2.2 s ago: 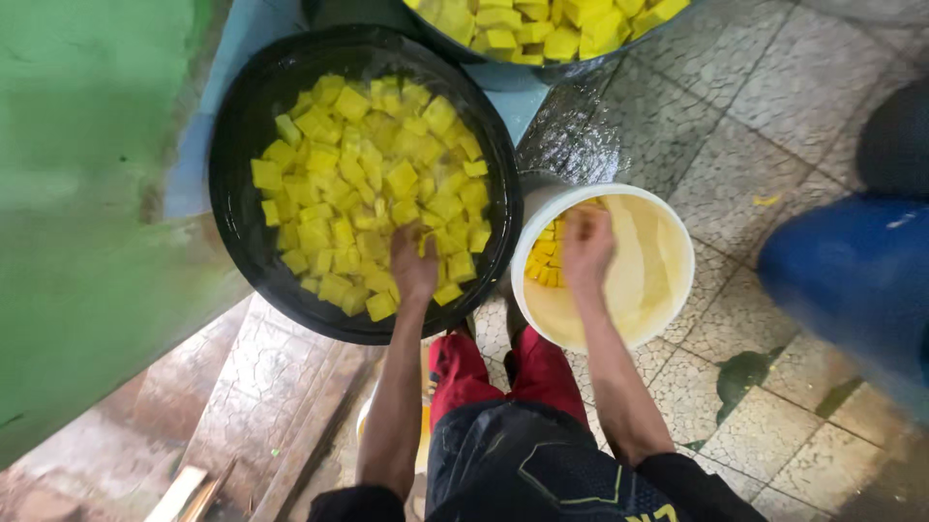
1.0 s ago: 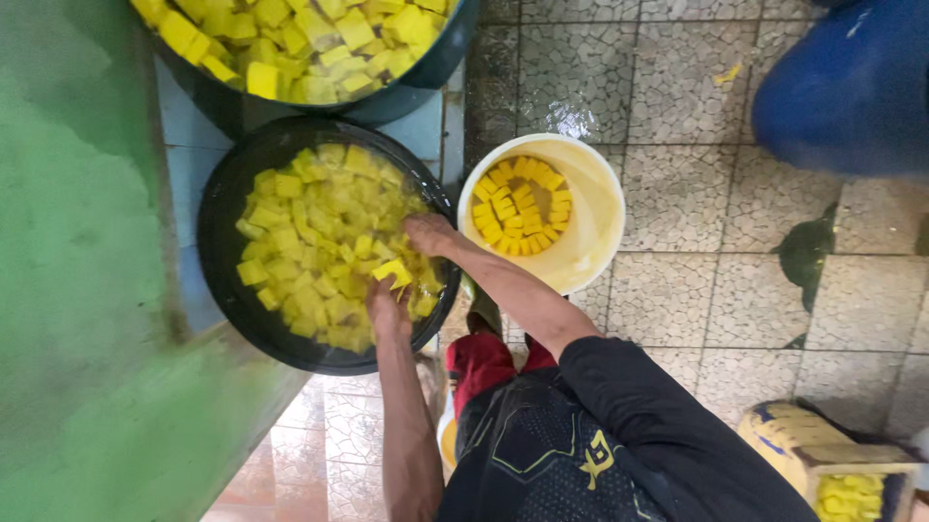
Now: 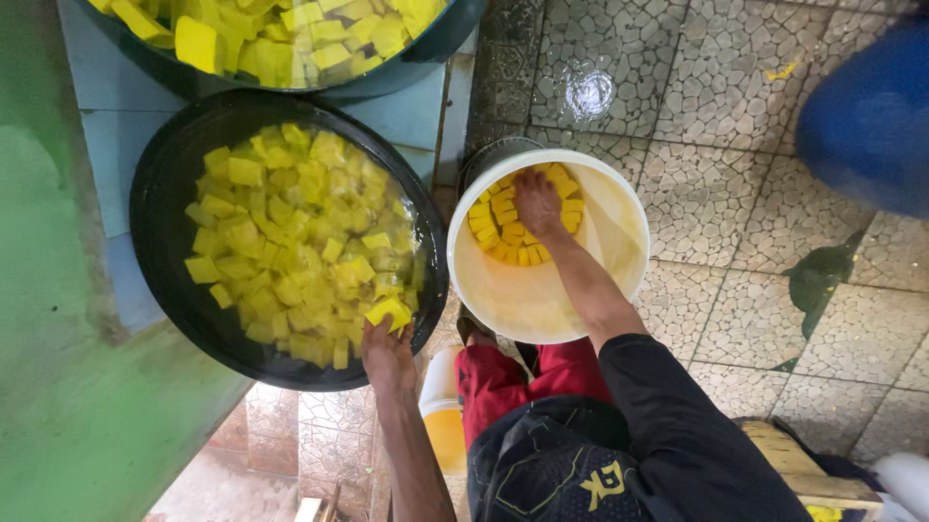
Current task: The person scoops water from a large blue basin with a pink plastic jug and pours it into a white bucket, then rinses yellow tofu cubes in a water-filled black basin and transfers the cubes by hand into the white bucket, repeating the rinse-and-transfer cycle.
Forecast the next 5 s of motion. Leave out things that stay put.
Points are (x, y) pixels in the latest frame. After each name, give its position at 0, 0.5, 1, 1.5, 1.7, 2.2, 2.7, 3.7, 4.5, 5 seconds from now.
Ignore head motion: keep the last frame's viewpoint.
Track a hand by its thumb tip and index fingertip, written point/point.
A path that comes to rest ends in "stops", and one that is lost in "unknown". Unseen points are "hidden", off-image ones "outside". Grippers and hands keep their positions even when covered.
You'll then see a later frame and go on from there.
stack of yellow tofu cubes: (388, 313) (391, 300) (348, 310) (321, 313) (308, 302) (287, 314) (314, 297) (542, 193) hidden hidden
left hand: (386, 318)/(381, 304) (383, 307)/(374, 292) (340, 306)/(332, 292) (291, 302)/(297, 289) (280, 297)/(277, 281) (259, 321)/(254, 303) (269, 300)/(296, 260) (397, 307)/(388, 283) (359, 305)/(348, 291) (518, 228)/(505, 211)
right hand: (512, 183)/(512, 169) (470, 227)/(468, 215) (350, 274)/(349, 247) (307, 260)/(323, 232) (294, 288)/(286, 257) (251, 230)/(241, 224) (316, 332)/(330, 255) (518, 202)/(530, 160) (356, 234)/(362, 204) (545, 221)/(552, 208)

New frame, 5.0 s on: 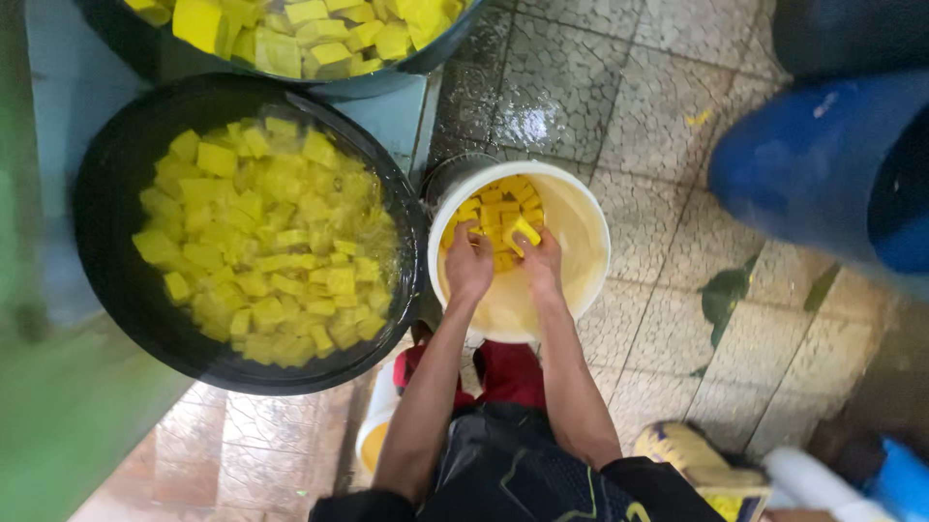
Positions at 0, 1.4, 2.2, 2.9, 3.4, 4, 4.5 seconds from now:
small handful of yellow tofu cubes: (521, 235) (490, 195) hidden hidden hidden hidden hidden
stack of yellow tofu cubes: hidden hidden (312, 274) (280, 270) (288, 237) (264, 242) (237, 280)
left hand: (487, 230)/(475, 215) (529, 279)/(530, 269) (301, 260)/(298, 250) (245, 256)/(258, 245) (257, 214)/(273, 199) (231, 240)/(229, 220) (195, 304)/(203, 267)
right hand: (511, 226)/(516, 216) (477, 196)/(475, 197) (335, 254)/(342, 229) (325, 174)/(298, 129) (266, 230)/(249, 205) (258, 185)/(268, 158) (181, 205)/(155, 166)

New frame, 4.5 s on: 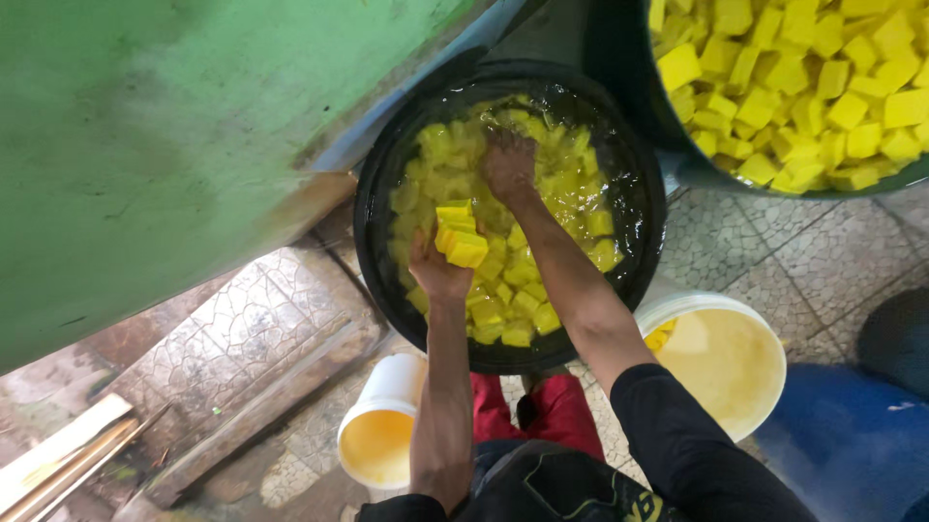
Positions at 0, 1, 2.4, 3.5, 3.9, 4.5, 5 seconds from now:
stack of yellow tofu cubes: (460, 236) (610, 293) hidden hidden hidden hidden hidden
stack of yellow tofu cubes: hidden hidden hidden (484, 262) (458, 248) (461, 250) (509, 258)
left hand: (414, 229)/(443, 207) (569, 249)/(615, 238) (526, 255)/(526, 234) (467, 239)/(480, 232) (443, 221)/(451, 212) (423, 230)/(449, 215) (463, 237)/(496, 223)
right hand: (469, 152)/(482, 112) (592, 308)/(673, 267) (545, 242)/(546, 223) (494, 249)/(510, 227) (477, 224)/(496, 198) (455, 185)/(472, 161) (510, 285)/(551, 234)

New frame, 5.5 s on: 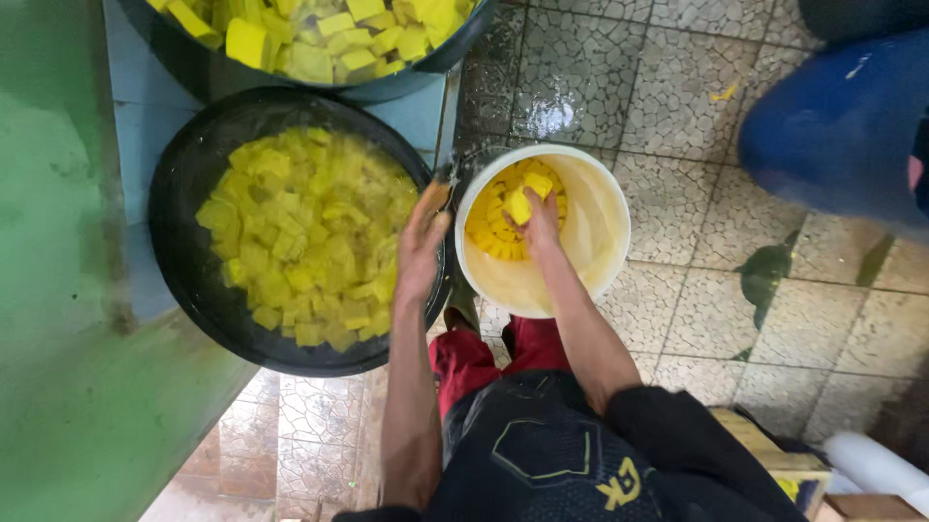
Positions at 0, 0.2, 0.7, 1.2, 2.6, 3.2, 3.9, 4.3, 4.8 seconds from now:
stack of yellow tofu cubes: (527, 197) (520, 175) hidden hidden hidden hidden hidden hidden hidden
stack of yellow tofu cubes: hidden hidden hidden hidden hidden hidden (372, 298) (343, 291) (330, 277)
left hand: (447, 216)/(435, 185) (401, 255)/(392, 232) (359, 276)/(340, 272) (346, 263)/(320, 252) (430, 246)/(422, 223) (398, 288)/(365, 284) (346, 282)/(352, 273) (318, 287)/(324, 274) (294, 266)/(309, 252)
right hand: (523, 180)/(534, 171) (507, 154)/(526, 145) (465, 214)/(463, 190) (387, 271)/(381, 236) (517, 216)/(524, 219) (498, 209)/(523, 207) (370, 302)/(372, 277) (357, 250)/(343, 221) (293, 229)/(306, 209)

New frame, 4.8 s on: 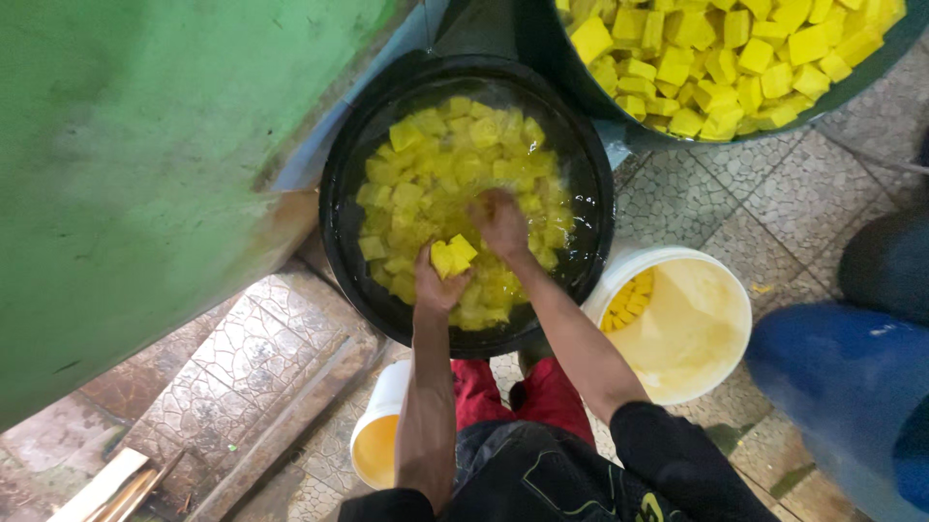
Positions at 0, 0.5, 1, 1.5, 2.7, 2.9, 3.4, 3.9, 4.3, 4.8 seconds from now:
stack of yellow tofu cubes: (453, 257) (448, 258) (525, 274) (617, 317) hidden hidden hidden hidden hidden hidden
stack of yellow tofu cubes: hidden hidden hidden hidden (468, 278) (452, 268) (413, 272) (390, 288) (401, 284) (499, 272)
left hand: (430, 228)/(447, 224) (425, 246)/(440, 225) (483, 253)/(511, 234) (569, 294)/(559, 272) (473, 270)/(456, 251) (427, 254)/(434, 242) (390, 254)/(399, 240) (367, 286)/(376, 266) (376, 281)/(387, 260) (438, 262)/(481, 243)
right hand: (464, 199)/(476, 188) (477, 200)/(487, 187) (516, 306)/(534, 253) (605, 311)/(623, 298) (488, 256)/(503, 240) (452, 267)/(463, 246) (450, 240)/(456, 219) (404, 250)/(386, 217) (425, 241)/(437, 220) (509, 315)/(510, 290)

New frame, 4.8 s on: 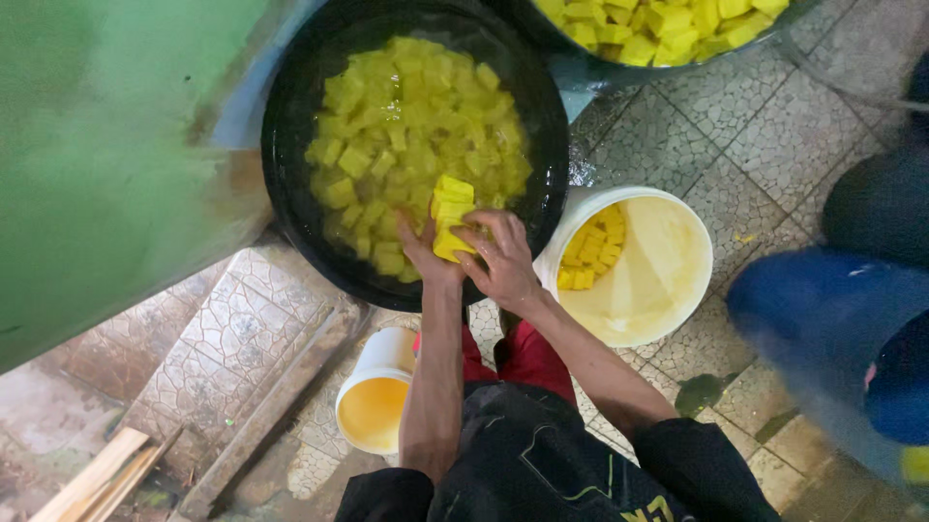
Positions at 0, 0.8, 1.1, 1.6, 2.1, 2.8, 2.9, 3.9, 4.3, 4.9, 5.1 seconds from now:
stack of yellow tofu cubes: (453, 218) (595, 260) hidden hidden hidden hidden hidden hidden hidden hidden hidden
stack of yellow tofu cubes: hidden hidden hidden hidden (420, 241) (388, 243) (393, 236) (382, 245) (446, 233) (601, 249) (622, 260)
left hand: (394, 214)/(439, 193) (507, 267)/(505, 252) (461, 286)/(454, 272) (457, 241)/(458, 208) (418, 232)/(415, 221) (367, 220)/(375, 211) (376, 211)/(380, 204) (344, 235)/(365, 223) (393, 224)/(415, 206) (613, 237)/(608, 205) (610, 252)/(613, 230)
right hand: (459, 258)/(457, 231) (592, 264)/(597, 244) (601, 243)/(619, 232) (499, 232)/(502, 215) (472, 221)/(478, 202) (422, 213)/(426, 186) (414, 217)/(411, 190) (416, 235)/(411, 199) (454, 254)/(471, 225) (617, 244)/(609, 237) (647, 252)/(631, 246)

